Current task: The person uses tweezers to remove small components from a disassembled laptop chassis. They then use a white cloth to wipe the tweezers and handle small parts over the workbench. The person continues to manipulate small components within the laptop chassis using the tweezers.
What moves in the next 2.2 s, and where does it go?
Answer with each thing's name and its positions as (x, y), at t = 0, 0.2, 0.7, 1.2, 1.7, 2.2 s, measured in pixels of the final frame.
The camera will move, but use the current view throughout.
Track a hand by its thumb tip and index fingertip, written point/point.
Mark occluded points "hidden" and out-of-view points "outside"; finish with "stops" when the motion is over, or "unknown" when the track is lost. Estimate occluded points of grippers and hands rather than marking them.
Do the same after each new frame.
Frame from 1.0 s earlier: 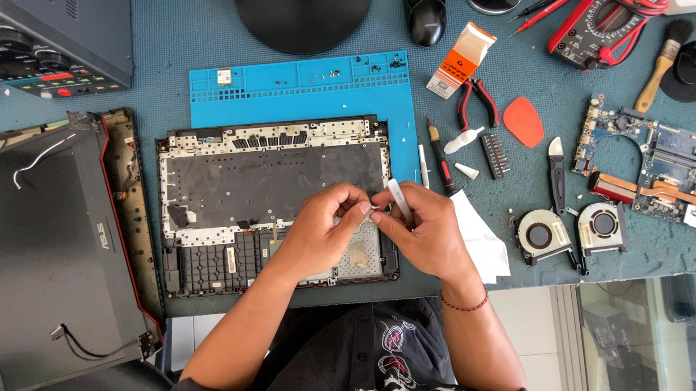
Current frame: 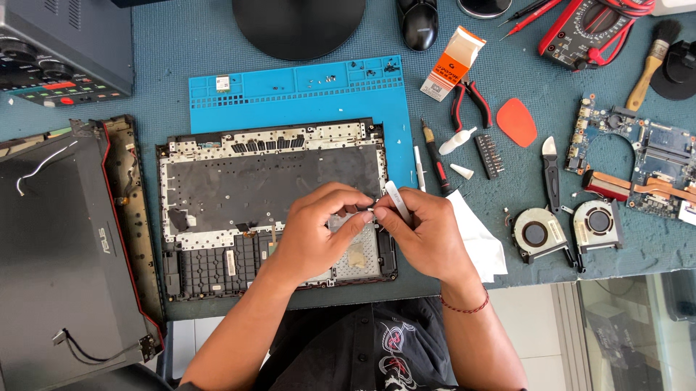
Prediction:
silver metal tweezers: (400, 205) (402, 204) (407, 204) (408, 197) (433, 172) (406, 174)
tiny thin silver component: (369, 210) (370, 212) (376, 215) (375, 215) (365, 182) hidden
left hand: (368, 212)/(370, 202) (369, 214)/(376, 203) (370, 216)/(376, 214) (369, 214)/(373, 214) (359, 182)/(361, 182) (371, 192)/(374, 194)
right hand: (380, 206)/(377, 212) (381, 209)/(378, 218) (385, 217)/(381, 222) (381, 215)/(381, 221) (414, 178)/(398, 186) (387, 182)/(384, 192)

